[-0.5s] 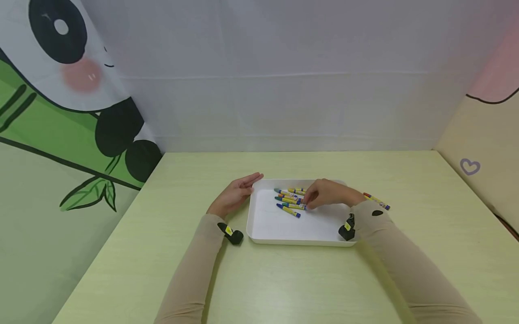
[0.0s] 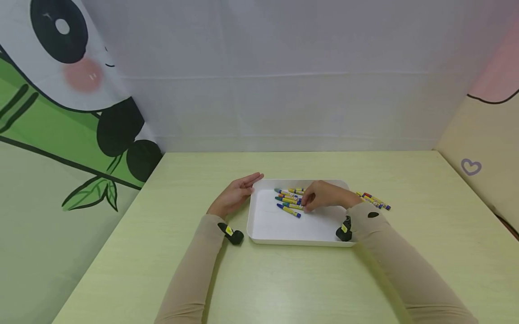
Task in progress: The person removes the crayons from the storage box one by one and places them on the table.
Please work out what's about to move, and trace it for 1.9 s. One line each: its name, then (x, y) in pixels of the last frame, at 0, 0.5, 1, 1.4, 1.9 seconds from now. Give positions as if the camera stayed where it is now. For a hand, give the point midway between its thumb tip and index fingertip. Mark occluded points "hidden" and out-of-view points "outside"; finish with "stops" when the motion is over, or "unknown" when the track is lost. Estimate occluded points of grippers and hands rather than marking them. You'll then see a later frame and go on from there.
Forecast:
teal crayon with yellow wrapper: (295, 206) (294, 209) (294, 208) (296, 204) (305, 197)
right hand: (296, 208) (296, 211) (296, 210) (300, 206) (308, 201)

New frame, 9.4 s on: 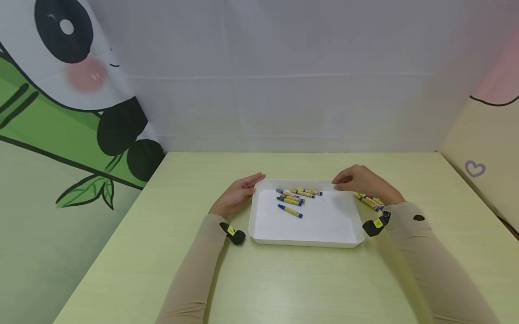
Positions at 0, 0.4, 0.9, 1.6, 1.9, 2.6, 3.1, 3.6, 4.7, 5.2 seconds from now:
orange crayon with yellow wrapper: (293, 197) (293, 197) (293, 197) (293, 197) (292, 200) (292, 199) (288, 209) (290, 208) (310, 190) (327, 195)
right hand: (327, 186) (311, 203) (301, 207) (292, 207) (293, 204) (294, 204) (288, 215) (289, 213) (314, 192) (329, 200)

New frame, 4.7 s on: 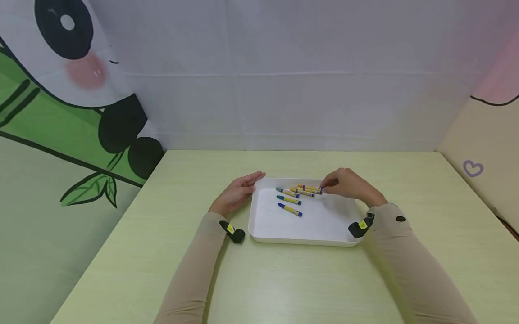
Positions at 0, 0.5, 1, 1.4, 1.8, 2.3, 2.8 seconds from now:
orange crayon with yellow wrapper: (310, 188) (325, 194) (340, 183) (351, 181) (360, 182) (370, 186) (383, 188)
right hand: (315, 190) (330, 198) (345, 187) (355, 186) (363, 188) (373, 193) (386, 196)

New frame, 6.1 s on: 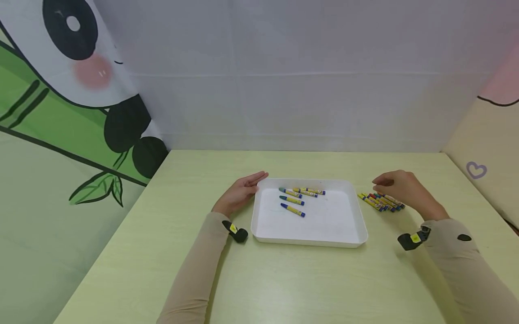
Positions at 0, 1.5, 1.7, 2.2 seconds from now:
right hand: (364, 186) (321, 186) (319, 187) (314, 193)

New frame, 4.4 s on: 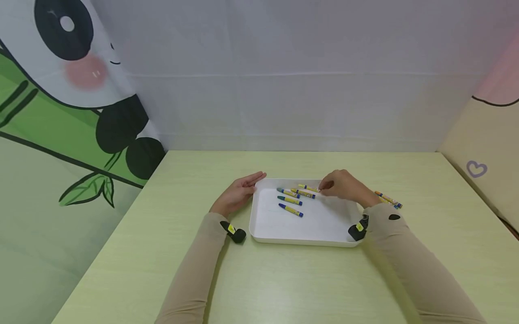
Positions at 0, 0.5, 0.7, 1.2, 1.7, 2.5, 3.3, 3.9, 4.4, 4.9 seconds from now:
pale yellow crayon with yellow wrapper: (310, 187) (311, 195) (312, 198) (326, 202) (346, 197) (377, 190) (388, 185) (392, 196) (393, 204) (394, 205)
right hand: (313, 192) (314, 200) (316, 204) (329, 208) (347, 203) (378, 197) (390, 191) (393, 203) (393, 208) (390, 201)

